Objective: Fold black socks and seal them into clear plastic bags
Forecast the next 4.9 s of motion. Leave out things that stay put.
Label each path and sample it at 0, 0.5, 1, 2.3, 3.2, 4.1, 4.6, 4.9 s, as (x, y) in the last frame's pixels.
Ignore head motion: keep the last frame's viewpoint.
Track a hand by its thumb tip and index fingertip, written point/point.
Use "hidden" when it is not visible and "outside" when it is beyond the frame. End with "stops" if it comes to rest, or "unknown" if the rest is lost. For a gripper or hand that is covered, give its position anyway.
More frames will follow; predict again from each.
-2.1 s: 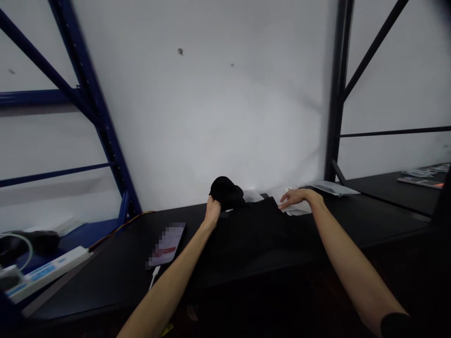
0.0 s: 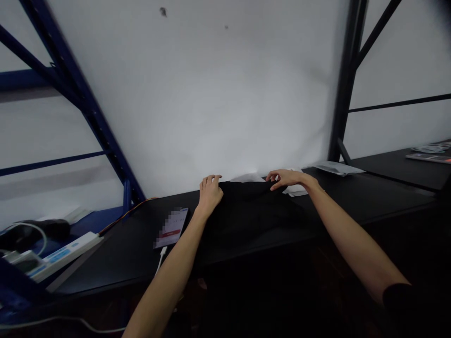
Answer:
black sock: (245, 193) (246, 181) (252, 173) (248, 199) stops
left hand: (219, 187)/(222, 177) (215, 173)/(219, 171) (203, 154)/(203, 164) (228, 186)/(229, 190) (228, 192)/(232, 186) (242, 178)/(242, 177) (237, 177)/(238, 178) (222, 171)/(221, 174)
right hand: (271, 189)/(267, 182) (273, 161)/(271, 161) (285, 141)/(288, 145) (262, 182)/(261, 182) (258, 179)/(255, 180) (243, 178)/(242, 177) (248, 176)/(248, 176) (258, 172)/(259, 172)

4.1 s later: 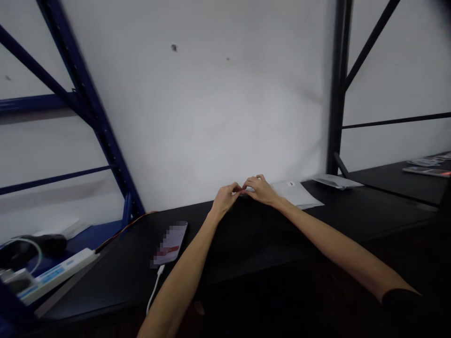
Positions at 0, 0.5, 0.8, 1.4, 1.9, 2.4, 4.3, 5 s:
black sock: (242, 194) (242, 193) (240, 190) (240, 191) (239, 191) (236, 194) (225, 184) (244, 188)
clear plastic bag: (244, 191) (244, 189) (241, 191) (242, 193) (244, 194) (245, 195) (289, 196) (292, 202)
left hand: (242, 191)/(242, 191) (238, 191)/(239, 192) (223, 185)/(222, 187) (231, 187)/(236, 189) (233, 191)/(238, 189) (235, 200)/(237, 187) (221, 182)/(223, 183) (244, 184)/(246, 183)
right hand: (243, 191)/(243, 190) (248, 190)/(248, 190) (258, 186)/(260, 186) (253, 187)/(254, 187) (249, 189)/(251, 188) (246, 191)/(246, 190) (294, 195)/(295, 189) (251, 192)/(248, 178)

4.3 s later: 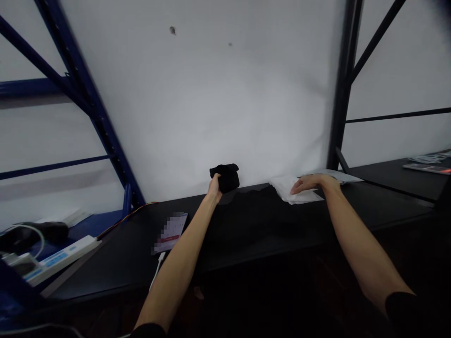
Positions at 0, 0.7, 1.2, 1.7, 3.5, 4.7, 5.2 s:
black sock: (225, 177) (244, 181) (253, 183) (250, 196) (248, 198) (250, 194) (249, 182)
left hand: (221, 174)/(224, 175) (245, 176)/(246, 175) (247, 179)/(242, 179) (230, 188)/(225, 183) unknown
right hand: (293, 189)/(295, 183) (251, 184)/(248, 171) (264, 185)/(259, 182) (278, 188)/(269, 187) (264, 181)/(260, 184) (270, 176)/(269, 175) (275, 165)/(275, 164)

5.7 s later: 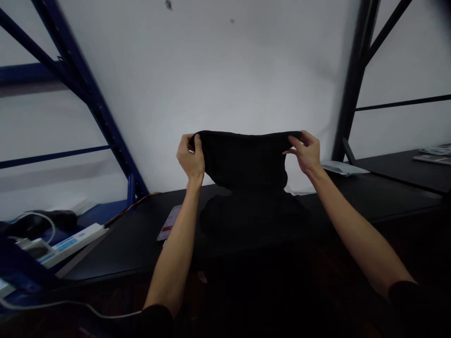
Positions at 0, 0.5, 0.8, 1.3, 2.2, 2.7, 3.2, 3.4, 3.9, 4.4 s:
black sock: (247, 160) (241, 150) (250, 190) (247, 191) (245, 191) (248, 193) (251, 190) stops
left hand: (197, 136)/(200, 140) (198, 142)/(200, 143) (217, 161)/(219, 172) (223, 192)/(221, 186) unknown
right hand: (288, 137)/(288, 137) (278, 139)/(279, 141) (287, 169)/(282, 171) (264, 184)/(259, 180) (273, 183)/(267, 183) (254, 188)/(253, 183) (270, 179)/(269, 177) (272, 179)/(270, 177) (268, 183)/(265, 179) (268, 185)/(265, 182)

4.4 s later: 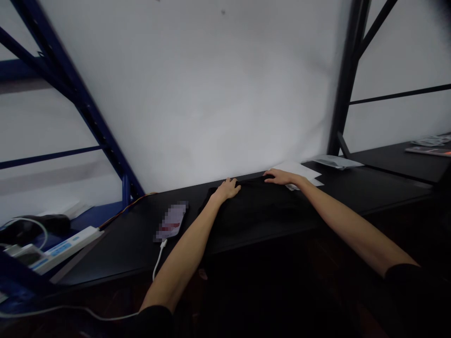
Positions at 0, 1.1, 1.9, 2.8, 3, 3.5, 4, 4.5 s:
left hand: (240, 186)/(237, 183) (237, 186)/(239, 180) (236, 188)/(241, 185) (229, 192)/(241, 193) (229, 192)/(241, 193) (228, 184)/(233, 184) (239, 193)/(244, 194) (252, 215)/(262, 193)
right hand: (265, 181)/(262, 179) (268, 176)/(263, 174) (276, 182)/(269, 183) (276, 191)/(272, 191) (276, 191)/(272, 191) (289, 197)/(278, 196) (282, 208)/(279, 203) (274, 193)/(274, 190)

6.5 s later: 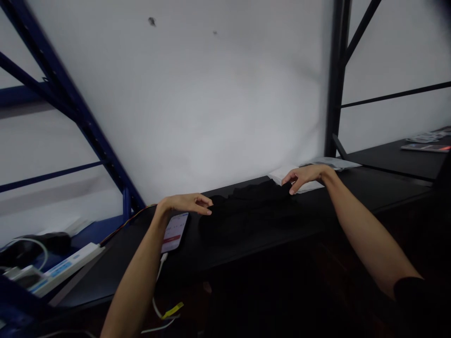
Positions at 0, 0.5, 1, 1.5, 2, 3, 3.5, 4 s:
black sock: (248, 196) (245, 199) (245, 197) (244, 196) (244, 197) (245, 197) (240, 201) (239, 202)
left hand: (211, 214)/(205, 215) (210, 207)/(203, 209) (213, 204)/(206, 207) (215, 200)/(209, 205) (215, 203)/(209, 205) (227, 212)/(229, 202) (217, 214)/(231, 198) (222, 213)/(231, 197)
right hand: (289, 194)/(286, 191) (281, 190)/(281, 190) (277, 186)/(273, 182) (274, 188)/(272, 183) (274, 190)/(273, 186) (261, 182)/(260, 182) (238, 207)/(228, 199) (241, 208)/(230, 199)

